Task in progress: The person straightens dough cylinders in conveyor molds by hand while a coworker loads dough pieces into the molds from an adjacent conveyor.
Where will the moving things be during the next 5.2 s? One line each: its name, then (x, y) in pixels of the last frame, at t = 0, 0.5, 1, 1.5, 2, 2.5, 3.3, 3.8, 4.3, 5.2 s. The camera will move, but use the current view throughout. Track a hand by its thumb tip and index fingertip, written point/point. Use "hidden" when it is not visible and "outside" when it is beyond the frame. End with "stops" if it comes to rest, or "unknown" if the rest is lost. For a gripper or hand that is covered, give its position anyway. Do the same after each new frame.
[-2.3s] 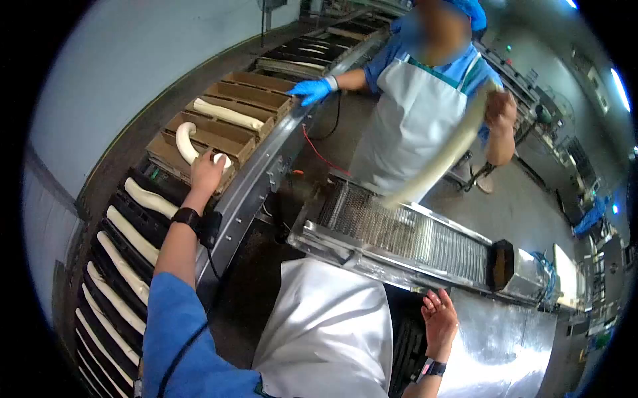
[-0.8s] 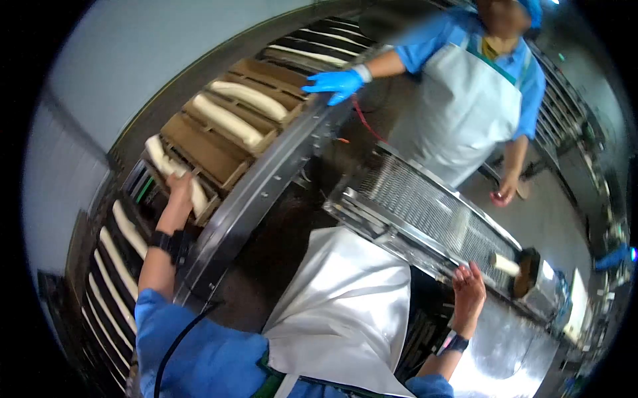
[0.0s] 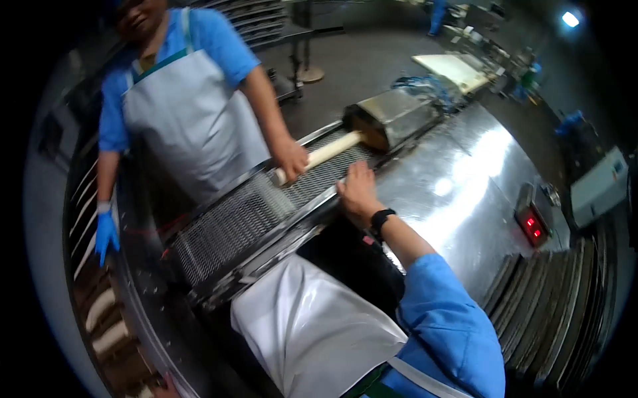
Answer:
brown mold tray: (115, 343) (108, 326) (98, 316) (95, 317) (96, 333) (105, 360) (112, 357) outside stops
dough cylinder: hidden hidden (363, 144) (354, 148) (345, 156) (142, 215) (134, 385) stops
left hand: (161, 375)/(152, 375) (148, 351)/(155, 368) (136, 334)/(145, 353) (137, 338)/(144, 356) (145, 351)/(154, 368) (148, 360)/(159, 375) (151, 392)/outside (137, 396)/(137, 397) (138, 397)/outside (134, 357)/(119, 354)
right hand: (338, 182)/(353, 165) (348, 170)/(356, 150) (355, 165)/(359, 144) (354, 166)/(342, 148) (336, 171)/(331, 165) (79, 254)/(82, 229) (458, 62)/(428, 36) (490, 77)/(482, 63) (503, 51)/(496, 46) (247, 87)/(232, 74)

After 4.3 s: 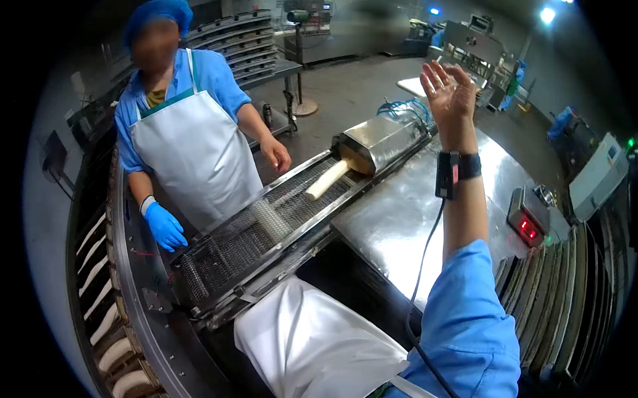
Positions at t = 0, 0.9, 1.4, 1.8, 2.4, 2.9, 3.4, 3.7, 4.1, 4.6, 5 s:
dough cylinder: hidden hidden (368, 169) (368, 169) (368, 169) (340, 174) (323, 177) (269, 169) (103, 231) (107, 272) (107, 272)
left hand: (128, 391)/(125, 395) (131, 353)/(116, 348) (158, 340)/(147, 322) (163, 326)/(153, 312) (154, 305)/(147, 293) stops
right hand: (448, 65)/(448, 63) (226, 131)/(221, 120) (280, 195)/(282, 187) (327, 208)/(342, 186) (315, 196)/(329, 176) (293, 193)/(287, 182) (277, 204)/(269, 194) (213, 158)/(216, 148) (89, 195)/(92, 186) (284, 219)/(285, 211) (280, 216)/(279, 212)

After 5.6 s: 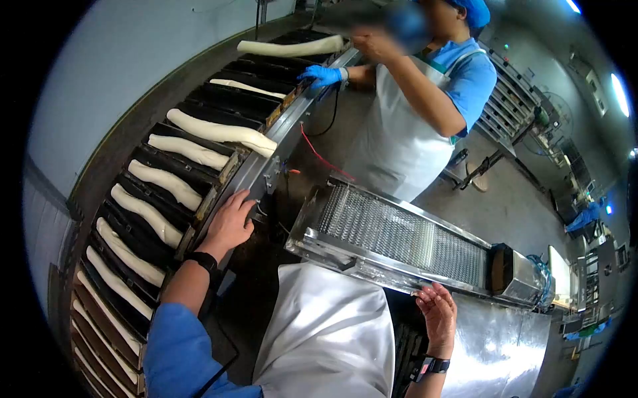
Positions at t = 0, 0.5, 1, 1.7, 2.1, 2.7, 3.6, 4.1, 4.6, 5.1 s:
dough cylinder: (221, 132) (221, 132) (222, 135) (222, 136) (190, 150) (152, 188) stops
black mold tray: (244, 92) (244, 92) (244, 92) (244, 92) (244, 92) (209, 130) (216, 141) (205, 140) (193, 139) (189, 202)
dough cylinder: hidden hidden hidden hidden hidden hidden (489, 273) (480, 270) (465, 259) (177, 186)
left hand: (248, 218)/(250, 200) (249, 220)/(252, 200) (223, 136)/(199, 133) (228, 142)/(229, 125) (193, 144)/(184, 135) (202, 182)/(180, 174) (220, 191)/(178, 171) unknown
right hand: (439, 296)/(435, 284) (432, 295)/(428, 285) (430, 290)/(426, 281) (428, 288)/(424, 281) (435, 274)/(432, 268) (422, 272)/(431, 252) (474, 277)/(486, 264) (470, 278)/(476, 262) (459, 255)/(464, 247) (455, 247)/(425, 165)

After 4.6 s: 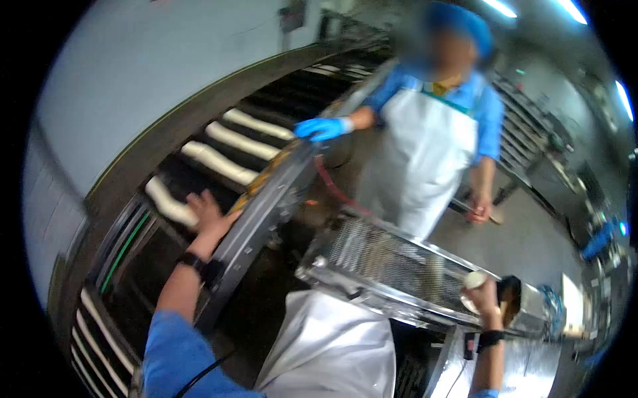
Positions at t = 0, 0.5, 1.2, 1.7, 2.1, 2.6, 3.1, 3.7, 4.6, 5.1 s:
black mold tray: (217, 165) (216, 242) hidden hidden hidden hidden hidden hidden hidden hidden
dough cylinder: (473, 291) (198, 204) (198, 204) (132, 308) outside outside outside outside hidden hidden
black mold tray: (289, 92) (289, 92) (289, 92) (289, 92) (289, 92) (289, 92) (289, 92) (289, 92) (289, 92) (180, 244)
left hand: (238, 215)/(203, 191) (215, 248)/(183, 221) (186, 278)/(164, 260) (143, 307)/(134, 290) (217, 305)/(228, 284) (258, 291)/(262, 274) (261, 287)/(263, 271) (242, 307)/(243, 288) (144, 339)/(131, 330) (151, 308)/(133, 306)
right hand: (465, 287)/(471, 279) (438, 274)/(419, 200) (520, 369)/(521, 355) (495, 367)/(495, 355) (446, 368)/(470, 357) (454, 352)/(479, 348) (456, 351)/(480, 350) (458, 351)/(480, 349) (473, 333)/(489, 319) (459, 328)/(465, 314)

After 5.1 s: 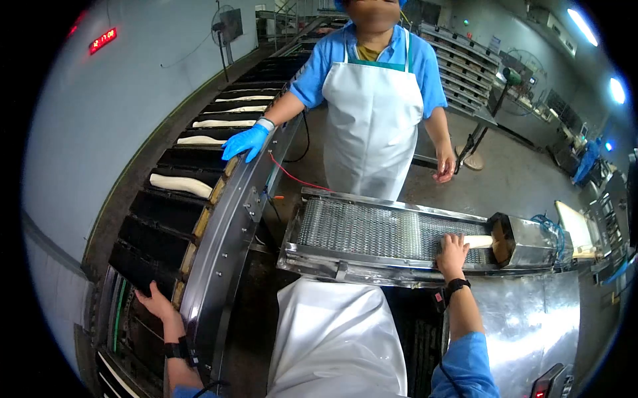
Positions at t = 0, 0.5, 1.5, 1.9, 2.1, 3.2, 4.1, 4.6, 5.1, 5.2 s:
black mold tray: (167, 214) (182, 184) (190, 167) (199, 163) (199, 161) (170, 223) (192, 168) (186, 170) (181, 177) (180, 176)
dough cylinder: (469, 242) (461, 248) (162, 201) stops
dough cylinder: hidden hidden hidden hidden hidden hidden (491, 252) (479, 261) (431, 185) (377, 152)
left hand: (149, 281)/(134, 287) (169, 233)/(151, 243) (201, 222)/(168, 231) (202, 220)/(172, 223) (204, 218)/(170, 221) (187, 231)/(173, 222) (193, 226)/(157, 233) (194, 225)/(158, 230) (194, 231)/(161, 242) (193, 229)/(158, 240)
right hand: (445, 252)/(446, 236) (430, 257)/(437, 242) (400, 261)/(404, 245) (469, 289)/(486, 282) (472, 276)/(489, 271) (473, 267)/(489, 257) (470, 263)/(477, 242) (477, 263)/(476, 256) (431, 142)/(426, 143) (382, 94)/(372, 99)

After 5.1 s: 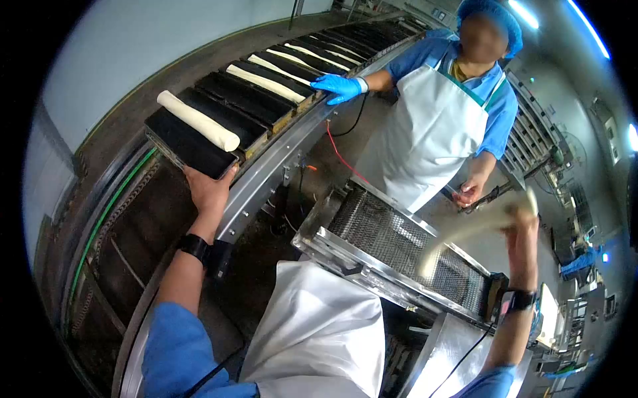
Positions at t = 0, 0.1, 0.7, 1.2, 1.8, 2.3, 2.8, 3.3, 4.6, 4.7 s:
black mold tray: (242, 103) (243, 102) (244, 103) (249, 103) (255, 102) (244, 106) (236, 110) (145, 196) stops
dough cylinder: (198, 120) (198, 120) (198, 120) (198, 120) (198, 120) (198, 120) (198, 120) (166, 148) (96, 265) (96, 265)
dough cylinder: (474, 225) (442, 173) (245, 99) stops
left hand: (232, 169)/(184, 165) (232, 166)/(182, 162) (230, 166)/(184, 156) (227, 167)/(183, 159) (239, 166)/(186, 156) (235, 169)/(186, 163) (229, 175)/(181, 169) (193, 155)/(175, 137) (127, 231)/(115, 204) (160, 220)/(159, 188)
right hand: (521, 204)/(509, 199) (522, 155)/(504, 147) (443, 285)/(452, 277) (471, 312)/(484, 306) (469, 307)/(483, 298) (453, 304)/(467, 301) (445, 312)/(462, 310) (440, 322)/(457, 315) (456, 298)/(465, 284) (460, 294)/(464, 285)

